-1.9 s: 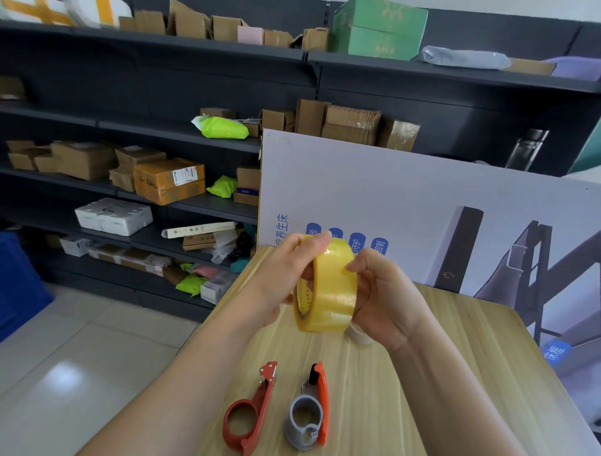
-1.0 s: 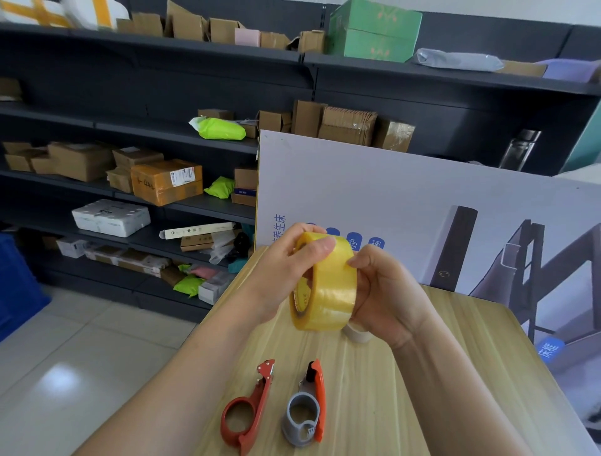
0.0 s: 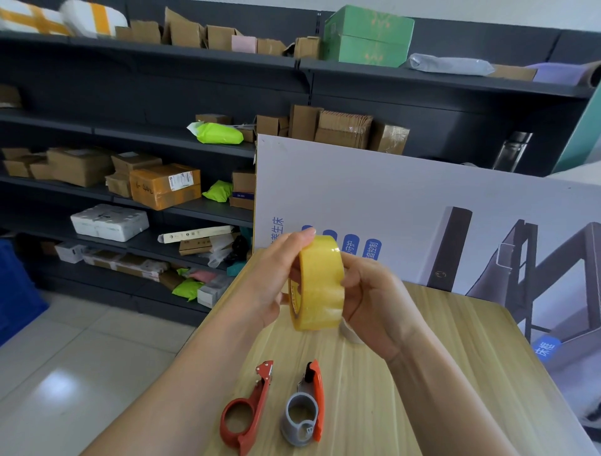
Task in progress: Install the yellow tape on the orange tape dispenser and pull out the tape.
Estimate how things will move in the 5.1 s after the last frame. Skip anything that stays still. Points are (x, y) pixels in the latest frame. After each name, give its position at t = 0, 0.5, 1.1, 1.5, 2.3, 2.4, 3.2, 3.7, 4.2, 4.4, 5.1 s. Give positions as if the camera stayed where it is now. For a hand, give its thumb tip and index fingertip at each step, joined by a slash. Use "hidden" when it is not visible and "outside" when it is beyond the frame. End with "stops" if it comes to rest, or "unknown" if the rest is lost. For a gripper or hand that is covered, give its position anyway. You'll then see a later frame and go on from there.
yellow tape roll: (317, 283) (325, 306) (328, 328) (336, 325) (359, 365) (356, 365) (288, 345) (318, 355) (305, 359) (295, 366) (274, 451)
orange and gray tape dispenser: (303, 408) (303, 408) (303, 408) (303, 408) (303, 408) (303, 408) (303, 408) (303, 408) (303, 408) (303, 408) (316, 403)
left hand: (320, 229)/(321, 245) (327, 269)/(342, 264) (329, 273)/(321, 283) (320, 272)/(318, 285) (323, 305)/(351, 316) (321, 317)/(349, 323) (294, 310)/(289, 318) (292, 340)/(295, 346) (299, 353)/(297, 340) (291, 358)/(294, 342) (280, 430)/(298, 420)
right hand: (337, 281)/(301, 261) (311, 297)/(302, 280) (308, 315)/(298, 305) (314, 306)/(309, 303) (336, 340)/(338, 322) (342, 350)/(333, 327) (286, 317)/(304, 339) (302, 372)/(312, 369) (297, 371)/(307, 366) (328, 389)/(329, 387) (342, 398)/(341, 402)

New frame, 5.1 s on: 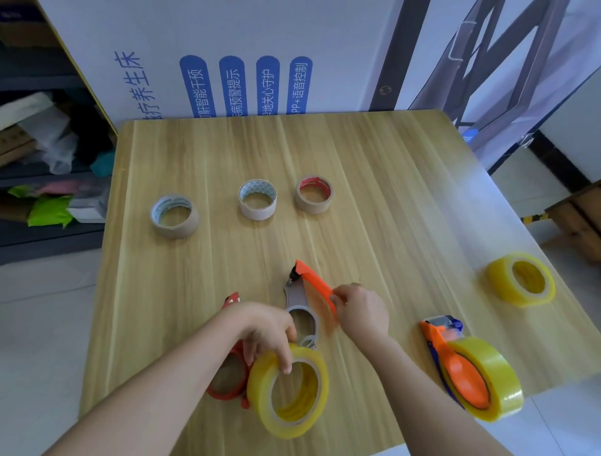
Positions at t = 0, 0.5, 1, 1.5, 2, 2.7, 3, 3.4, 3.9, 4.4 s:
yellow tape roll: (288, 390) (320, 325) (320, 325) (311, 320) (312, 315) (308, 259) (331, 255) (338, 240) (338, 239) (360, 241)
orange and gray tape dispenser: (306, 306) (319, 298) (319, 298) (319, 298) (318, 288) (298, 239) (313, 208) (319, 181) (321, 172) (336, 171)
left hand: (289, 373)/(295, 335) (311, 316)/(315, 296) (314, 303)/(314, 288) (299, 297)/(296, 294) (295, 287)/(297, 291) (275, 189)/(300, 200) (293, 142)/(308, 136) (319, 180)/(308, 148) (307, 161)/(293, 161) (301, 66)/(290, 99)
right hand: (334, 291)/(332, 292) (331, 290)/(329, 303) (337, 300)/(332, 305) (326, 293)/(328, 308) (301, 344)/(313, 335) (315, 267)/(303, 264) (330, 233)/(314, 234) (342, 228)/(316, 216) (353, 243)/(316, 208) (339, 208)/(332, 215)

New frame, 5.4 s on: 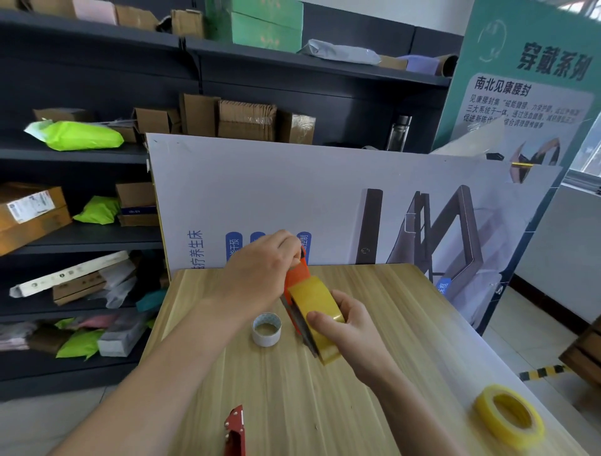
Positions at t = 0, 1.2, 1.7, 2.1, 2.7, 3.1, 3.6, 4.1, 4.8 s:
yellow tape roll: (318, 317) (318, 310) (310, 312) (300, 319) (305, 337) (311, 334) (315, 326) (311, 315) (303, 328)
orange and gray tape dispenser: (300, 291) (300, 286) (287, 292) (282, 290) (287, 304) (291, 301) (294, 297) (295, 285) (281, 300)
left hand: (295, 252)/(291, 261) (284, 238)/(282, 247) (270, 235)/(268, 241) (246, 244)/(247, 252) (266, 242)/(269, 249) (274, 240)/(288, 255) (286, 244)/(279, 264) (282, 249)/(276, 254) (273, 236)/(268, 244)
right hand: (307, 317)/(305, 310) (297, 311)/(307, 304) (293, 320)/(297, 305) (283, 337)/(292, 309) (289, 306)/(295, 322) (296, 303)/(303, 320) (297, 298)/(308, 314) (295, 292)/(308, 309) (278, 309)/(287, 315)

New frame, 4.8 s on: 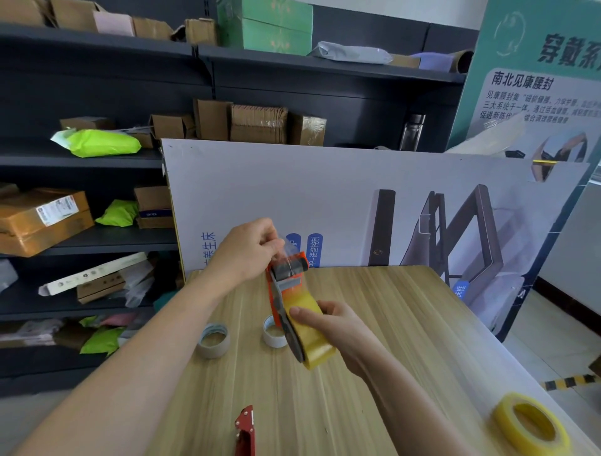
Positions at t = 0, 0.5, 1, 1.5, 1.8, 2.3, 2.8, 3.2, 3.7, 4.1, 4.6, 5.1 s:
yellow tape roll: (310, 329) (309, 323) (301, 331) (303, 324) (303, 334) (296, 331) (297, 339) (298, 340) (292, 337) (293, 329) (306, 321) (313, 326)
orange and gray tape dispenser: (288, 301) (288, 298) (278, 303) (275, 297) (273, 309) (265, 307) (268, 314) (274, 311) (266, 313) (270, 309) (291, 298) (297, 303)
left hand: (280, 238)/(276, 245) (274, 222)/(273, 232) (263, 220)/(265, 230) (254, 204)/(252, 214) (239, 223)/(238, 233) (225, 228)/(226, 235) (238, 265)/(237, 264) (250, 221)/(256, 231) (216, 211)/(219, 216) (225, 264)/(220, 255) (276, 298)/(279, 290) (282, 297)/(292, 304)
right hand: (285, 310)/(294, 316) (291, 294)/(294, 313) (288, 299)/(288, 312) (289, 286)/(303, 293) (284, 288)/(301, 298) (279, 300)/(295, 300) (282, 293)/(295, 309) (283, 302)/(284, 327) (285, 314)/(286, 331) (294, 302)/(302, 306) (319, 291)/(307, 303) (323, 290)/(313, 301)

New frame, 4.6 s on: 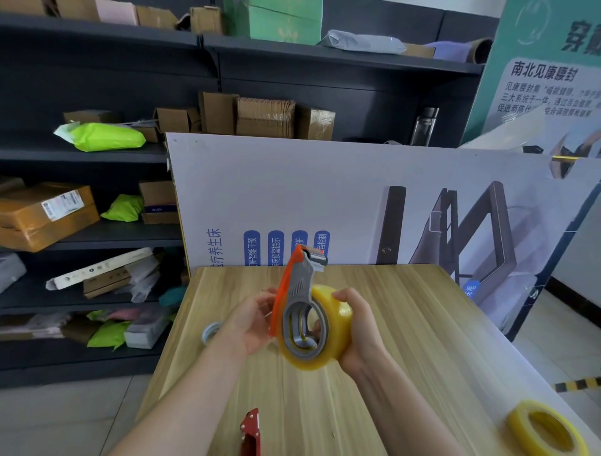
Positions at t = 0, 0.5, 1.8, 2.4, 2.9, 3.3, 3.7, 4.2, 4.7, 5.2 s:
yellow tape roll: (316, 327) (322, 333) (331, 331) (339, 368) (333, 424) outside outside outside outside outside
orange and gray tape dispenser: (300, 303) (307, 308) (313, 306) (315, 339) (312, 392) outside outside outside outside outside
left hand: (283, 301)/(287, 292) (290, 301)/(300, 308) (287, 312)/(301, 318) (305, 363)/(314, 372) (314, 436)/(317, 438) outside outside outside outside outside
right hand: (330, 296)/(317, 308) (334, 295)/(322, 306) (341, 294)/(335, 303) (340, 330)/(334, 335) (337, 387)/(331, 395) (366, 436)/outside outside outside outside outside

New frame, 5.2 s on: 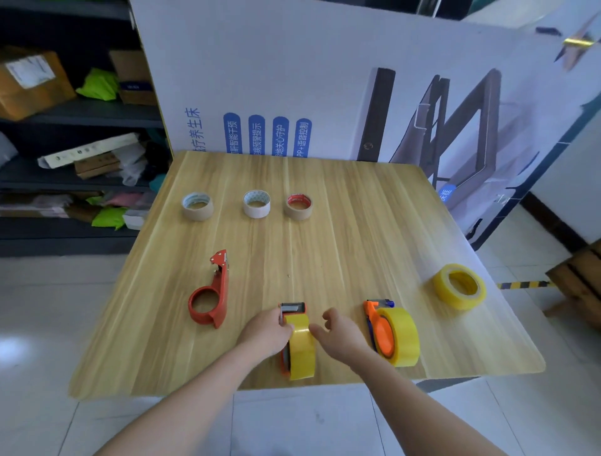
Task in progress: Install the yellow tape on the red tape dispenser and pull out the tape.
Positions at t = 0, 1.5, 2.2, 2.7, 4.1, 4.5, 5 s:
yellow tape roll: (300, 346) (292, 331) stops
orange and gray tape dispenser: (289, 333) (293, 318) stops
yellow tape roll: (459, 287) (459, 287) (462, 284) (506, 241) (306, 212) (287, 188) (277, 195)
left hand: (291, 320)/(288, 321) (457, 275)/(452, 271) (449, 265)/(448, 262) (517, 224)/(510, 235) (308, 192)/(315, 190) (299, 204)/(280, 162) (306, 181)/(256, 134)
right hand: (310, 321)/(324, 312) (495, 292)/(499, 286) (481, 285)/(478, 282) (509, 244)/(511, 237) (324, 165)/(307, 182) (288, 157)/(285, 158) (275, 147)/(272, 163)

